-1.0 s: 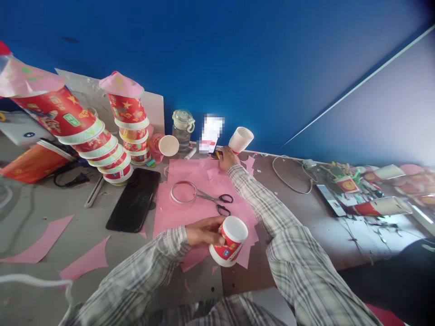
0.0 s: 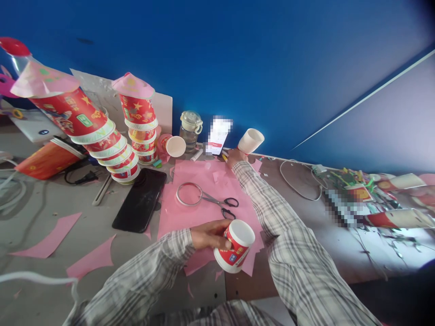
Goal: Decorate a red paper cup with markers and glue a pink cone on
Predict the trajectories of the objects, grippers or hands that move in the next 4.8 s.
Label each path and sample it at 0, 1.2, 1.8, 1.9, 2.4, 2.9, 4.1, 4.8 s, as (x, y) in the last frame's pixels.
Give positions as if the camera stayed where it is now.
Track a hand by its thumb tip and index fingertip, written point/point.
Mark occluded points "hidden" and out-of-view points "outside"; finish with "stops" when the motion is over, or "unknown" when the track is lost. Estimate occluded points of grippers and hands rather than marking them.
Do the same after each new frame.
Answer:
red patterned paper cup: (235, 245) (218, 202) (221, 204) stops
white marker with yellow end: hidden (258, 200) (253, 206) (252, 207) (255, 216) stops
left hand: (232, 247)/(246, 232) (214, 200)/(218, 193) (212, 195)/(221, 194) (214, 197)/(222, 196) (215, 198)/(221, 196) (220, 201)/(224, 197) stops
right hand: (223, 150)/(224, 148) (268, 193)/(264, 202) (255, 213)/(253, 205) (255, 211)/(253, 205) (253, 218)/(250, 210) (248, 218)/(247, 213) (249, 215)/(247, 211) (250, 213)/(247, 212)

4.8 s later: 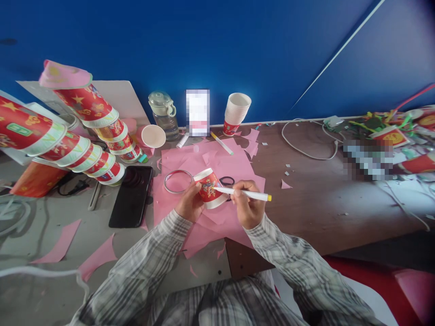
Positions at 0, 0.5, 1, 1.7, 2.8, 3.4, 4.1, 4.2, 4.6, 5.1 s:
white marker with yellow end: (243, 193) (243, 190) (244, 188) (245, 186) (244, 183) (242, 191) stops
right hand: (237, 190)/(234, 189) (238, 187)/(236, 187) (242, 184)/(238, 185) (242, 183)/(239, 183) (242, 181)/(238, 181) (237, 187)/(234, 191) (236, 190)/(234, 192) (238, 188)/(235, 190) (236, 189)/(234, 192) (235, 189)/(233, 191)

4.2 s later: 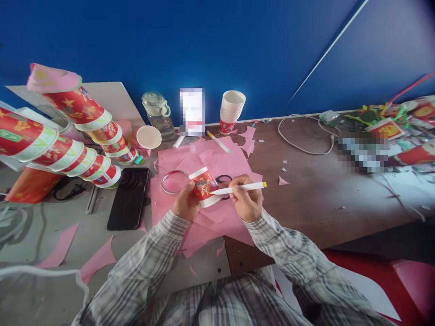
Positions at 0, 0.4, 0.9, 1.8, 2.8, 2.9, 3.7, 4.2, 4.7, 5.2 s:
white marker with yellow end: (239, 188) (238, 189) (237, 189) (241, 180) (243, 180) (242, 179) (238, 189) (242, 183) (239, 183) (238, 190)
right hand: (234, 186)/(232, 189) (232, 187)/(230, 190) (231, 187)/(229, 190) (239, 177)/(234, 178) (243, 176)/(235, 179) (242, 175)/(236, 177) (233, 185)/(228, 189) (240, 180)/(233, 181) (237, 181)/(230, 182) (234, 188)/(228, 189)

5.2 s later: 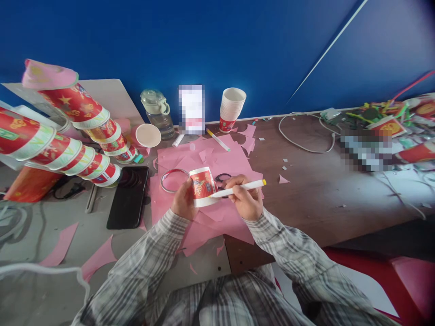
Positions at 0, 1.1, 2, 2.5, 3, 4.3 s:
white marker with yellow end: (239, 188) (237, 190) (241, 180) stops
right hand: (234, 187)/(228, 188) (233, 187)/(228, 192) (238, 176)/(232, 179) (240, 179)/(234, 183) (238, 179)/(232, 179) (241, 177)/(234, 177)

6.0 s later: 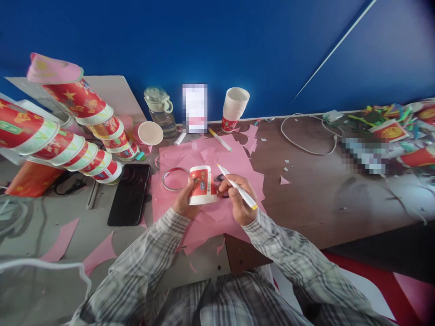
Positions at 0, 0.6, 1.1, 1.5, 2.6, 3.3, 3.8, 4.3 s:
right hand: (233, 191)/(227, 177) (243, 186)/(232, 179) (240, 185)/(230, 182) (241, 186)/(230, 187) (241, 183)/(230, 185) (245, 177)/(234, 182) (238, 188)/(228, 189) (240, 183)/(231, 187)

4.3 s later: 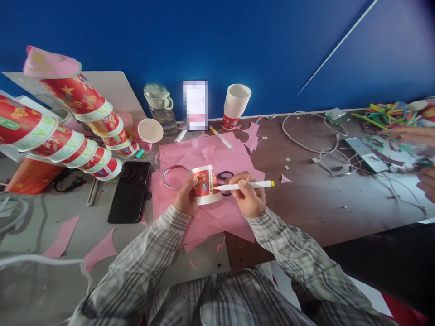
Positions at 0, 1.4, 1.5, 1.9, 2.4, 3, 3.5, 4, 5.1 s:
white marker with yellow end: (244, 186) (241, 180) (241, 180) (242, 178) (242, 176) (232, 183) stops
left hand: (199, 179)/(207, 174) (193, 174)/(210, 173) (193, 174)/(211, 173) (203, 183)/(210, 173) (203, 183)/(206, 169) (205, 187)/(205, 167) (219, 204)/(193, 166) (220, 201)/(194, 167) (217, 194)/(194, 167)
right hand: (241, 181)/(232, 185) (240, 180)/(230, 171) (240, 179)/(231, 171) (240, 179)/(232, 168) (236, 177)/(231, 164) (225, 188)/(222, 171) (224, 192)/(221, 176) stops

